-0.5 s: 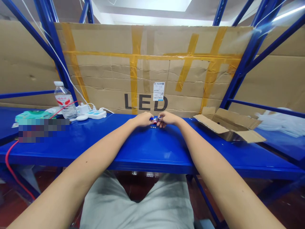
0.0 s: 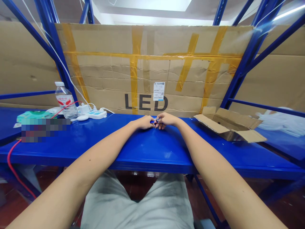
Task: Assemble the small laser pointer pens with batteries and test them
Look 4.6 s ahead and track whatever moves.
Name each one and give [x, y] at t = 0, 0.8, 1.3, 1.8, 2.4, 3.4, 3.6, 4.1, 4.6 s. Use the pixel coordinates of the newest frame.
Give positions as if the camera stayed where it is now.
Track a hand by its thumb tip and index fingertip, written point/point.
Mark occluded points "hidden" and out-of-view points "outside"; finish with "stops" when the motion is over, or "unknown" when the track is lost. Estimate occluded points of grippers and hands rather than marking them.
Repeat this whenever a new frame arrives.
blue laser pointer barrel: [153, 122] [154, 126] [154, 126] hidden hidden [148, 136] stops
left hand: [154, 126]/[154, 127] [154, 132]/[154, 131] [155, 133]/[153, 132] [154, 124]/[152, 126] [143, 129]/[145, 127] [150, 133]/[150, 132] [150, 133]/[150, 132] [149, 132]/[149, 132] [157, 124]/[157, 121]
right hand: [157, 123]/[156, 124] [156, 127]/[156, 127] [156, 128]/[156, 127] [159, 123]/[160, 123] [163, 125]/[162, 126] [161, 126]/[163, 128] [161, 126]/[163, 128] [161, 127]/[163, 128] [158, 124]/[160, 126]

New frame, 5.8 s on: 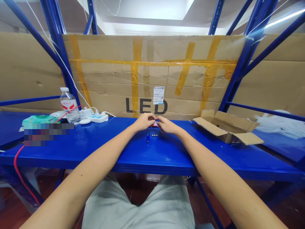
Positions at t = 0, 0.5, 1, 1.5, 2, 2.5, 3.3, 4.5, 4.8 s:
blue end cap with carabiner: [157, 121] [158, 120] [162, 128] [162, 132] [163, 132] [162, 133] [165, 136] stops
left hand: [154, 122]/[156, 121] [156, 123]/[157, 122] [149, 126]/[151, 126] [147, 132]/[147, 133] [147, 132]/[147, 133] [148, 132]/[148, 134] [148, 126]/[148, 128] [153, 121]/[155, 121] [158, 120]/[159, 120]
right hand: [157, 123]/[154, 122] [157, 121]/[155, 121] [163, 131]/[161, 128] [163, 135]/[162, 134] [162, 135]/[162, 134] [162, 136]/[163, 135] [163, 140]/[166, 138] [161, 124]/[160, 122] [158, 120]/[156, 119]

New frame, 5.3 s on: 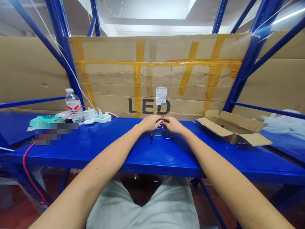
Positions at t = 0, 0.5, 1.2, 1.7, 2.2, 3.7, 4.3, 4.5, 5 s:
red laser pointer barrel: [160, 122] [160, 120] [159, 122] [158, 123] [156, 124] [156, 127] [150, 129] [148, 129] [143, 130]
left hand: [161, 121]/[162, 122] [161, 121]/[160, 124] [157, 127]/[155, 129] [152, 129]/[154, 132] [153, 129]/[154, 130] [157, 133]/[157, 134] [149, 128]/[150, 128] [145, 129]/[146, 128] [146, 131]/[145, 130]
right hand: [163, 122]/[163, 125] [163, 121]/[160, 122] [164, 120]/[161, 122] [163, 123]/[163, 126] [161, 125]/[160, 127] [160, 128]/[159, 129] [162, 123]/[162, 126] stops

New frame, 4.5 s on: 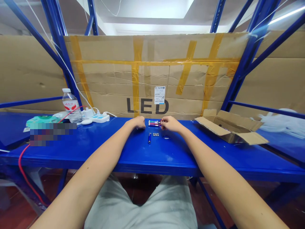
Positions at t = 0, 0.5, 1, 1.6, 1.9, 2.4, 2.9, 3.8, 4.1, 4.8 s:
red laser pointer barrel: [146, 129] [141, 130] [146, 137] stops
red end cap with carabiner: [162, 122] [162, 122] [161, 123] [160, 122] [159, 120] [159, 116] [160, 120] [166, 130] [166, 133] [165, 134]
left hand: [144, 129]/[144, 128] [144, 131]/[143, 129] [146, 136]/[146, 134] [150, 126]/[149, 124] [161, 123]/[159, 121] [158, 116]/[157, 116] [160, 119]/[160, 119] [146, 130]/[147, 129] [147, 130]/[147, 129] [145, 130]/[146, 131]
right hand: [161, 123]/[161, 126] [159, 124]/[162, 126] [160, 125]/[162, 127] [158, 123]/[160, 125] [156, 121]/[159, 124] [159, 116]/[162, 116] [160, 121]/[160, 121] [167, 132]/[167, 131] [168, 133]/[165, 134] [166, 133]/[165, 134]

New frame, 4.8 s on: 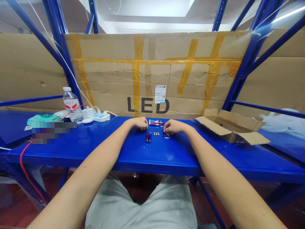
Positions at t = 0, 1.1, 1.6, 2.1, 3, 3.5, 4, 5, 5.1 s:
left hand: [145, 129]/[146, 130] [149, 127]/[149, 128] [155, 125]/[158, 125] [156, 124]/[156, 124] [152, 127]/[155, 128] [149, 126]/[151, 126] [154, 127]/[151, 128] [157, 132]/[154, 132] [157, 132]/[154, 132]
right hand: [166, 132]/[165, 133] [165, 127]/[165, 129] [162, 126]/[160, 127] [157, 124]/[158, 122] [160, 126]/[159, 126] [160, 124]/[159, 124] [157, 124]/[158, 125] [158, 127]/[160, 127] [158, 127]/[160, 127]

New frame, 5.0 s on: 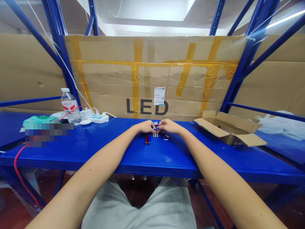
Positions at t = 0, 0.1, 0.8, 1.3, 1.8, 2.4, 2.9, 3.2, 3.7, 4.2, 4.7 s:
purple laser pointer barrel: [154, 129] [154, 129] hidden hidden [142, 139] stops
purple end cap with carabiner: [158, 126] [158, 126] [162, 123] [162, 124] [161, 124] [161, 124] [159, 122] [157, 121] [157, 118] [159, 119] [168, 132]
left hand: [156, 134]/[153, 134] [156, 134]/[153, 134] [141, 131]/[141, 130] [140, 131]/[141, 130] [142, 137]/[143, 135] [144, 137]/[144, 135] [159, 125]/[158, 123] [158, 121]/[157, 121] [157, 121]/[155, 120] [158, 124]/[157, 123] [142, 131]/[143, 131]
right hand: [157, 129]/[159, 128] [157, 129]/[159, 128] [161, 123]/[162, 124] [161, 124]/[162, 125] [161, 124]/[162, 126] [161, 126]/[161, 126] [157, 123]/[159, 125] [156, 124]/[154, 122] [157, 121]/[153, 120] [160, 120]/[158, 118] [170, 133]/[170, 133]

